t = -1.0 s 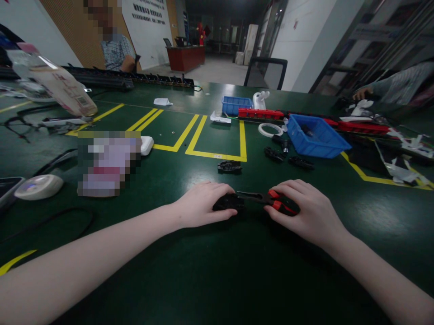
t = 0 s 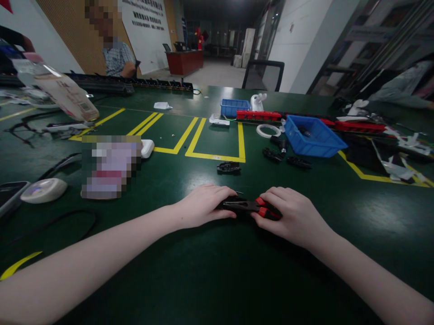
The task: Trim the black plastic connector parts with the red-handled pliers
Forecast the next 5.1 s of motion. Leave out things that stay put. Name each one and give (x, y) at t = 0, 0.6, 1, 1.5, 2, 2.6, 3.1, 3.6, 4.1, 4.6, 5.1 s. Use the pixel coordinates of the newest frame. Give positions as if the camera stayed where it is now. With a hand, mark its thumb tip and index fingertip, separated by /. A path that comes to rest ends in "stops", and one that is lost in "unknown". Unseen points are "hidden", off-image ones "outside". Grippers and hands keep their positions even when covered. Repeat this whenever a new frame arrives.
red-handled pliers: (255, 207) (255, 207) (259, 208) (257, 208) (259, 209) (265, 201) (265, 199) (268, 201) (277, 199) (272, 210) (265, 215)
black plastic connector part: (231, 206) (231, 206) (231, 207) (231, 207) (231, 208) (230, 206) (228, 208) (229, 202) (228, 210) (228, 214) (223, 213)
left hand: (235, 217)/(237, 200) (237, 221)/(233, 204) (236, 223)/(237, 204) (237, 221)/(232, 206) (236, 221)/(236, 205) (234, 220)/(240, 201) (233, 217)/(243, 197) (229, 212)/(238, 194) (235, 227)/(223, 204) (225, 234)/(249, 195) (228, 238)/(244, 194)
right hand: (257, 214)/(261, 206) (257, 214)/(261, 207) (262, 214)/(264, 206) (259, 215)/(262, 207) (261, 215)/(263, 206) (267, 209)/(268, 196) (265, 207)/(267, 192) (276, 215)/(278, 186) (284, 212)/(291, 189) (282, 222)/(284, 194) (277, 228)/(274, 201)

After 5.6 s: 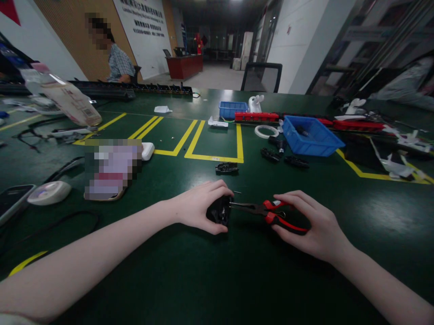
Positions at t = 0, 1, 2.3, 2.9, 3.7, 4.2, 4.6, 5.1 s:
red-handled pliers: (266, 211) (259, 217) (257, 214) (259, 216) (258, 215) (262, 214) (258, 214) (257, 216)
right hand: (276, 224)/(273, 198) (269, 230)/(265, 207) (267, 227)/(263, 205) (269, 227)/(266, 205) (269, 227)/(265, 206) (272, 226)/(269, 204) (268, 225)/(266, 205) (268, 227)/(265, 207)

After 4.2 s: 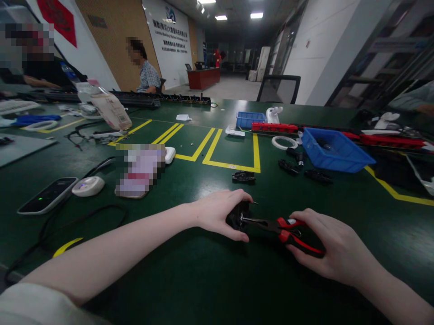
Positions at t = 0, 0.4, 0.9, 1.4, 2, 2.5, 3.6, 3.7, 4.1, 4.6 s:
left hand: (247, 243)/(252, 203) (248, 241)/(252, 203) (246, 242)/(250, 205) (248, 241)/(252, 205) (247, 244)/(249, 212) (248, 241)/(250, 203) (249, 240)/(252, 200) (249, 239)/(253, 201) (249, 243)/(250, 206) (247, 243)/(248, 208)

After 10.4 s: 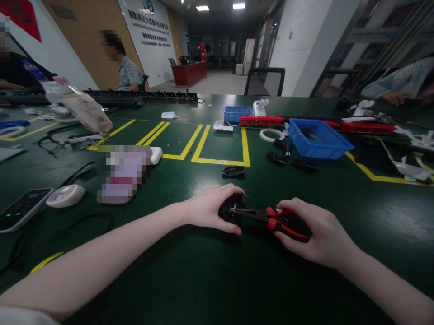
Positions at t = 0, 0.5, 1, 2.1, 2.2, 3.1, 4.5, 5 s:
left hand: (241, 235)/(245, 197) (240, 237)/(245, 199) (241, 234)/(246, 198) (242, 229)/(244, 196) (241, 230)/(244, 197) (240, 224)/(248, 182) (244, 235)/(247, 213) (245, 229)/(246, 210)

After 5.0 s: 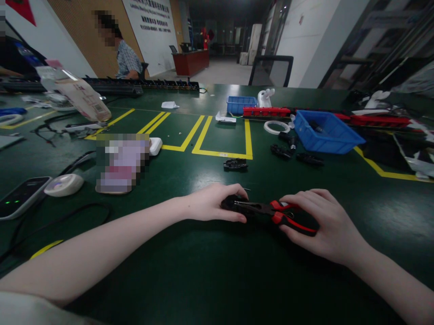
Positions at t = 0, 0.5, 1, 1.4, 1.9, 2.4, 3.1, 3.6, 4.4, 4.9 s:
red-handled pliers: (273, 211) (271, 210) (271, 212) (268, 213) (271, 215) (268, 213) (269, 214) (268, 215) (300, 188) (292, 198)
black plastic connector part: (235, 205) (236, 206) (235, 207) (235, 209) (236, 214) (234, 212) (234, 211) (235, 212) (236, 209) (246, 211)
left hand: (246, 223)/(248, 203) (247, 226)/(249, 204) (246, 227)/(249, 205) (247, 230)/(250, 207) (248, 230)/(232, 211) (246, 230)/(229, 212) (246, 229)/(231, 212) (246, 229)/(233, 211) (247, 226)/(234, 211) (261, 233)/(267, 207)
right hand: (284, 224)/(281, 204) (282, 221)/(276, 204) (282, 223)/(278, 204) (277, 225)/(274, 205) (281, 229)/(277, 208) (278, 226)/(273, 203) (280, 226)/(276, 204) (277, 227)/(272, 208) (300, 211)/(283, 191) (275, 207)/(269, 196)

